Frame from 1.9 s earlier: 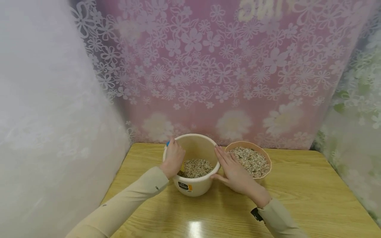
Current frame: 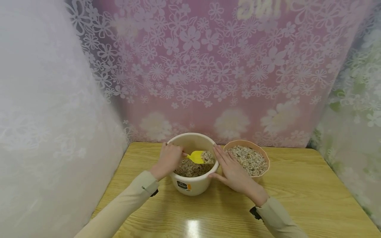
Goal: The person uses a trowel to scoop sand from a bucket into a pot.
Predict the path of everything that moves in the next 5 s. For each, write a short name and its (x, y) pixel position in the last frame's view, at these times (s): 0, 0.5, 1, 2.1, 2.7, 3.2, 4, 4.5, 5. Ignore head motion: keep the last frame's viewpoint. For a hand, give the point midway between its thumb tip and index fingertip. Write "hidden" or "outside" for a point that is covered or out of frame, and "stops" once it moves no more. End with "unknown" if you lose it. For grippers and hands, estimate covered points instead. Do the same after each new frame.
yellow plastic trowel: (196, 157) (191, 153) (188, 155) (195, 151) (228, 150) (241, 158) (232, 156) (229, 142) (203, 142)
left hand: (190, 155) (184, 152) (181, 154) (188, 150) (219, 147) (235, 155) (225, 145) (221, 136) (193, 142)

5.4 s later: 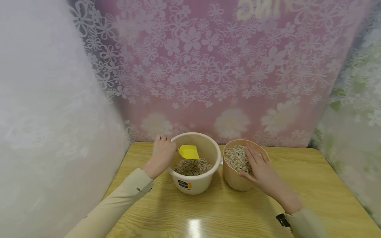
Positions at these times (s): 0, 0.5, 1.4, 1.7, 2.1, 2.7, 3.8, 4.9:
yellow plastic trowel: (186, 151) (178, 167) (186, 163) (187, 162) (194, 161) (197, 159) (185, 155) (201, 143)
left hand: (179, 150) (179, 155) (181, 157) (182, 156) (188, 158) (191, 155) (178, 155) (192, 143)
right hand: (245, 160) (217, 159) stops

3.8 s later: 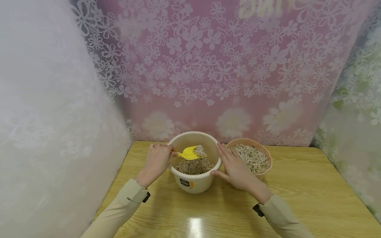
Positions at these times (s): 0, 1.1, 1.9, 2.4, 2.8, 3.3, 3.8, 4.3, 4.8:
yellow plastic trowel: (188, 153) (204, 141) (236, 141) (243, 144) (237, 143) (233, 143) (216, 137) (191, 147) (184, 166)
left hand: (182, 153) (196, 141) (230, 139) (237, 139) (231, 136) (226, 136) (206, 137) (184, 146) (182, 156)
right hand: (219, 159) (264, 156) stops

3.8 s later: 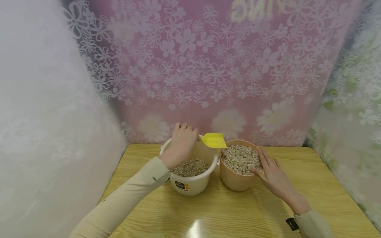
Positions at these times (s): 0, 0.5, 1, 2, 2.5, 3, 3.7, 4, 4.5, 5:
yellow plastic trowel: (210, 139) (185, 150) (178, 169) (184, 163) (189, 162) (192, 163) (191, 154) (186, 153) (182, 153) (183, 151)
left hand: (199, 140) (178, 149) (176, 159) (180, 158) (182, 156) (188, 159) (185, 153) (180, 153) (175, 153) (176, 152)
right hand: (259, 159) (244, 156) (214, 158) (213, 158) (213, 158) (213, 158) (213, 158) (214, 157) (214, 158) (244, 155)

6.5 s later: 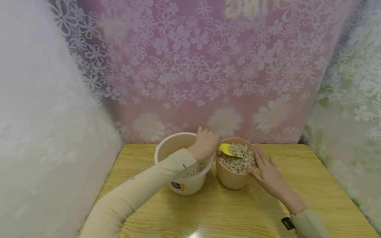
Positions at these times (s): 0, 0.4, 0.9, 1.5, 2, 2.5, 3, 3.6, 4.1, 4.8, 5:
yellow plastic trowel: (225, 149) (222, 146) (219, 144) (191, 140) (176, 151) (170, 168) (177, 166) (180, 163) (184, 163) (188, 159) (187, 156)
left hand: (220, 144) (215, 139) (212, 136) (183, 138) (168, 147) (172, 157) (174, 158) (176, 157) (178, 156) (183, 157) (183, 154)

